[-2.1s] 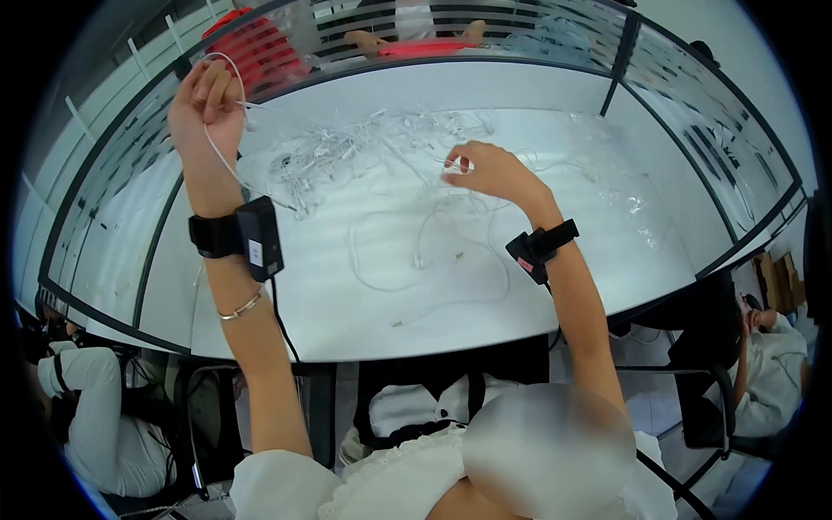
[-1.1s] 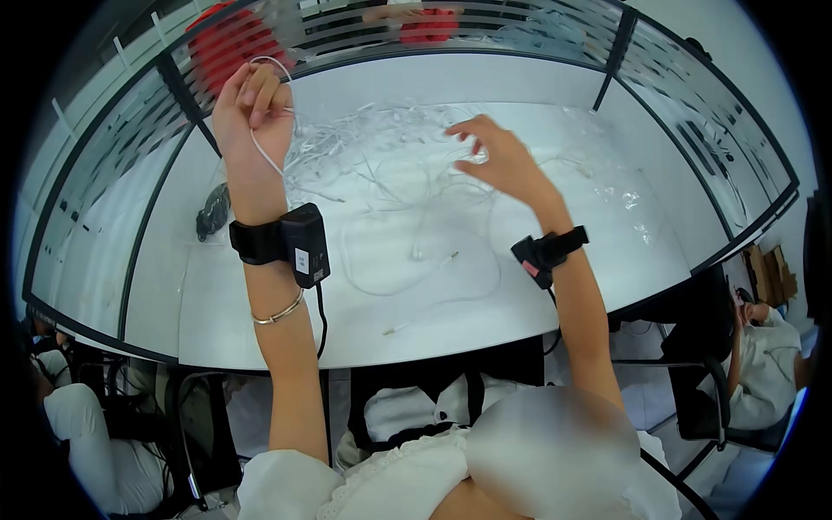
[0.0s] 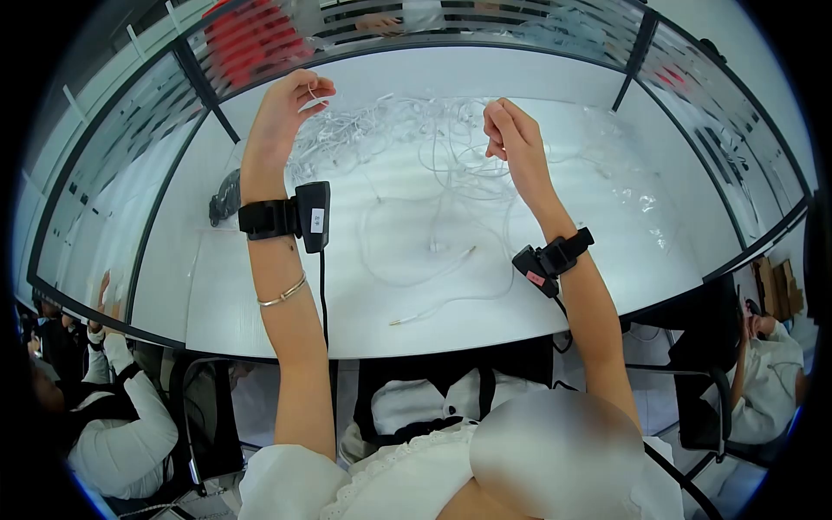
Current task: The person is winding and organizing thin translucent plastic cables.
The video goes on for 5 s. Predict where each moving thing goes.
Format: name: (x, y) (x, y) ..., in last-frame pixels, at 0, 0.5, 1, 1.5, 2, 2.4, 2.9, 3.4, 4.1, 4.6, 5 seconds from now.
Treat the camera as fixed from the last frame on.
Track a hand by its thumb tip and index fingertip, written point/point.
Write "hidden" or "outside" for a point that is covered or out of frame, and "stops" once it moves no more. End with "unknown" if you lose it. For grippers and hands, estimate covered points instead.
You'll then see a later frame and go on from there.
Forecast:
white wired earphones: (397, 123) (401, 115) (460, 160) (469, 154) (471, 146) (471, 149) (447, 122) (449, 101) (460, 143) (431, 168) (402, 185)
white wired earphones: (455, 195) (459, 191) (466, 192) (468, 188) (471, 183) (471, 187) (481, 180) (488, 177) (506, 169) (501, 187) (483, 201)
left hand: (308, 75)/(310, 87) (295, 56)/(308, 87) (321, 76)/(339, 95) (372, 155)/(349, 183) (371, 121)/(388, 146) (387, 123)/(385, 161) (444, 113)/(440, 115) (394, 113)/(391, 106) (296, 117)/(309, 116) (248, 137)/(259, 133) (260, 156)/(267, 159)
right hand: (492, 107)/(490, 132) (507, 109)/(506, 136) (515, 104)/(503, 122) (511, 97)/(493, 121) (522, 97)/(508, 106) (505, 102)/(495, 101) (481, 67)/(466, 65) (528, 92)/(539, 91) (660, 64)/(633, 68) (685, 102)/(665, 105) (645, 126)/(644, 125)

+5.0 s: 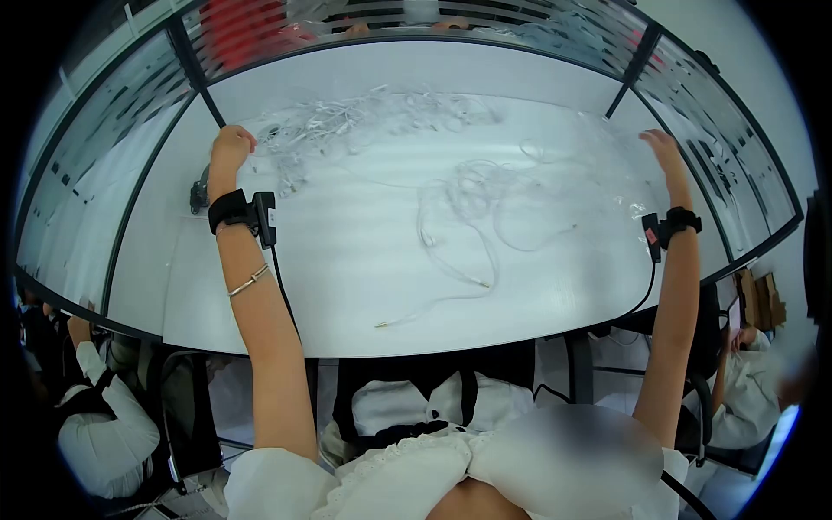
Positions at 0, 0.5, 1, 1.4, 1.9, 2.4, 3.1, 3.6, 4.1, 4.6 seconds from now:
white wired earphones: (390, 179) (388, 194) (439, 204) (433, 114) (432, 114) (463, 136) (397, 132) (381, 121) (380, 92) (385, 103)
white wired earphones: (481, 195) (481, 195) (463, 231) (483, 188) (482, 200) (485, 225) (541, 199) stops
left hand: (244, 142)/(251, 146) (271, 141)/(263, 141) (420, 211)/(419, 211) (364, 58)/(365, 83) (346, 45)/(356, 72) (417, 60)/(425, 86) (248, 21)/(275, 14) (308, 13)/(337, 27) (251, 17)/(284, 15) (221, 37)/(246, 33)
right hand: (641, 135)/(639, 134) (569, 204)/(530, 158) (464, 207)/(458, 195) (492, 185)/(489, 163) (498, 167)/(489, 166) (468, 179)/(463, 175) (566, 133)/(561, 130) (445, 142)/(444, 128) (429, 137)/(429, 124) (465, 135)/(465, 123)

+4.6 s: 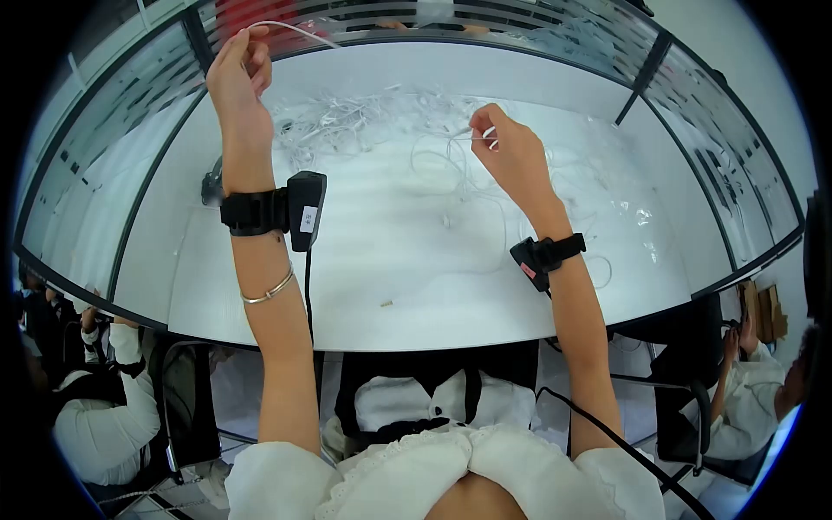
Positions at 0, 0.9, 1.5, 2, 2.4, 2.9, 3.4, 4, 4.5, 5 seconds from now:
white wired earphones: (403, 104) (389, 99) (360, 24) (327, 42) (324, 99) (303, 183) (280, 205) (279, 172) (296, 144) (316, 80)
white wired earphones: (575, 221) (575, 221) (575, 221) (575, 221) (575, 221) (557, 216) (532, 197) stops
left hand: (243, 32)/(269, 29) outside (93, 85)/(111, 58) (70, 128)/(77, 115) (67, 178)/(71, 166) (69, 164)/(76, 143) (66, 159)/(71, 137) (58, 201)/(61, 188) (59, 213)/(63, 204) (67, 196)/(73, 196)
right hand: (478, 137)/(479, 126) (382, 135)/(390, 105) (486, 71)/(472, 79) (521, 71)/(504, 96) (584, 102)/(579, 119) (545, 194)/(541, 189) (377, 224)/(368, 150) (369, 180)/(359, 140) (412, 136)/(414, 142) (560, 95)/(554, 114)

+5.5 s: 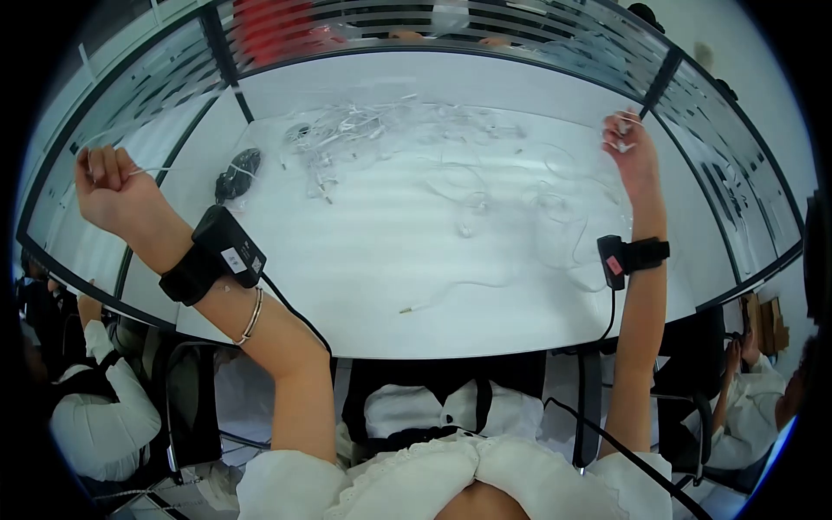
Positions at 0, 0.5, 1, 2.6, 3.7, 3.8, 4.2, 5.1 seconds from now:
white wired earphones: (351, 84) (386, 143) (430, 69) (503, 101) (394, 275) (397, 278) (366, 263) (473, 221)
left hand: (81, 159)/(90, 155) (99, 70)/(121, 42) unknown
right hand: (630, 114)/(619, 121) (644, 146)/(629, 146) (620, 154)/(606, 189) (647, 126)/(610, 161) (489, 294)/(493, 279) (494, 295)/(496, 281) (506, 286)/(505, 273) (487, 234)/(488, 209)

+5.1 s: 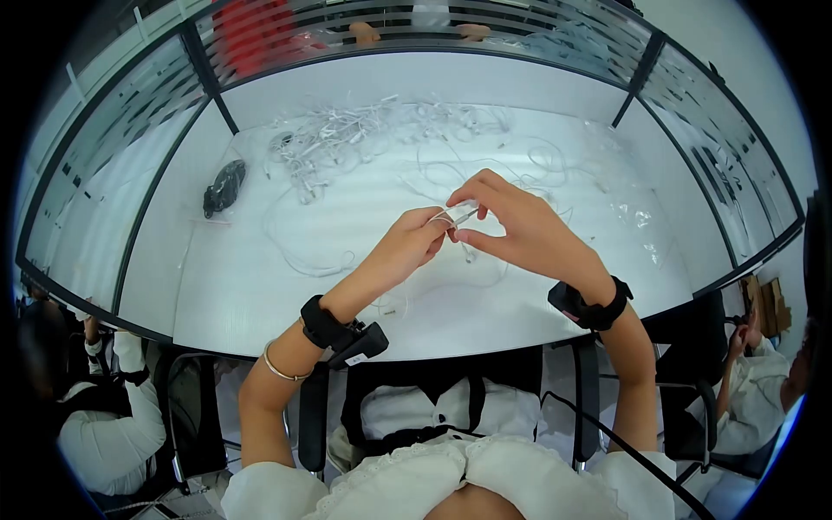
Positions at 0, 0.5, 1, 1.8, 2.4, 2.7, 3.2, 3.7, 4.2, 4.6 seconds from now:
white wired earphones: (449, 221) (455, 236) (448, 239) (437, 212) (431, 211) (434, 219) (436, 217) (443, 226) (433, 209) (488, 195)
left hand: (449, 218)/(452, 239) (453, 245)/(462, 249) (448, 224)/(445, 252) (423, 196)/(425, 229) (418, 195)/(421, 226) (425, 201)/(427, 233) (429, 207)/(421, 239) (436, 218)/(428, 248) (443, 202)/(447, 231) (454, 229)/(430, 260)
right hand: (463, 233)/(462, 208) (458, 254)/(467, 239) (461, 243)/(458, 244) (457, 189)/(450, 200) (463, 201)/(455, 206) (449, 219)/(440, 219) (462, 208)/(460, 211) (464, 226)/(442, 189) (431, 182)/(445, 211) (532, 123)/(547, 148)

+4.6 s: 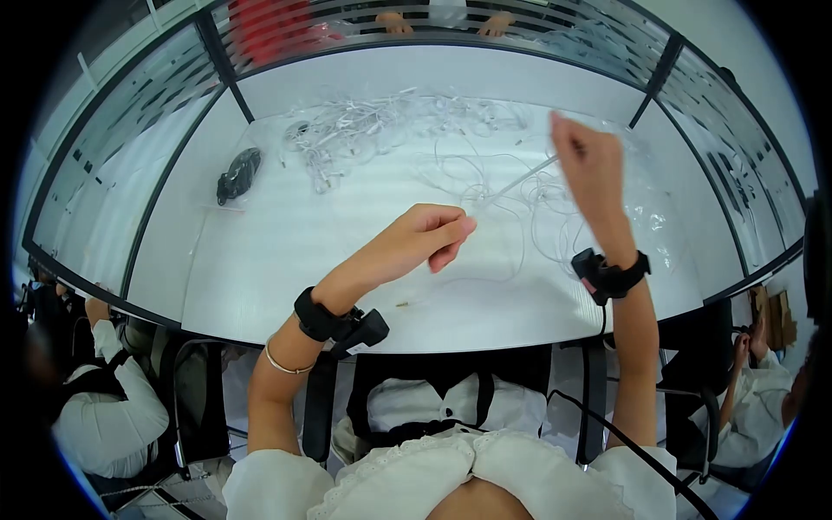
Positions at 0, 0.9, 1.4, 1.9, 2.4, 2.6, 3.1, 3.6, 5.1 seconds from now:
white wired earphones: (507, 188) (493, 200) (407, 205) (432, 161) (419, 212) (423, 210) (442, 232) (432, 216) (453, 321)
left hand: (472, 221)/(446, 252) (330, 259)/(309, 283) (213, 227)/(220, 230) (269, 224)/(276, 224) (413, 215)/(430, 213) (423, 213)/(450, 205) (421, 210)/(450, 216) (445, 203)/(438, 243) (366, 329)/(345, 354)
right hand: (553, 118)/(567, 144) (673, 130)/(681, 161) (603, 206)/(622, 220) (598, 134)/(593, 154) (437, 200)/(443, 207) (445, 222)/(450, 216) (449, 255)/(447, 231) (499, 226)/(483, 184) (547, 320)/(563, 338)

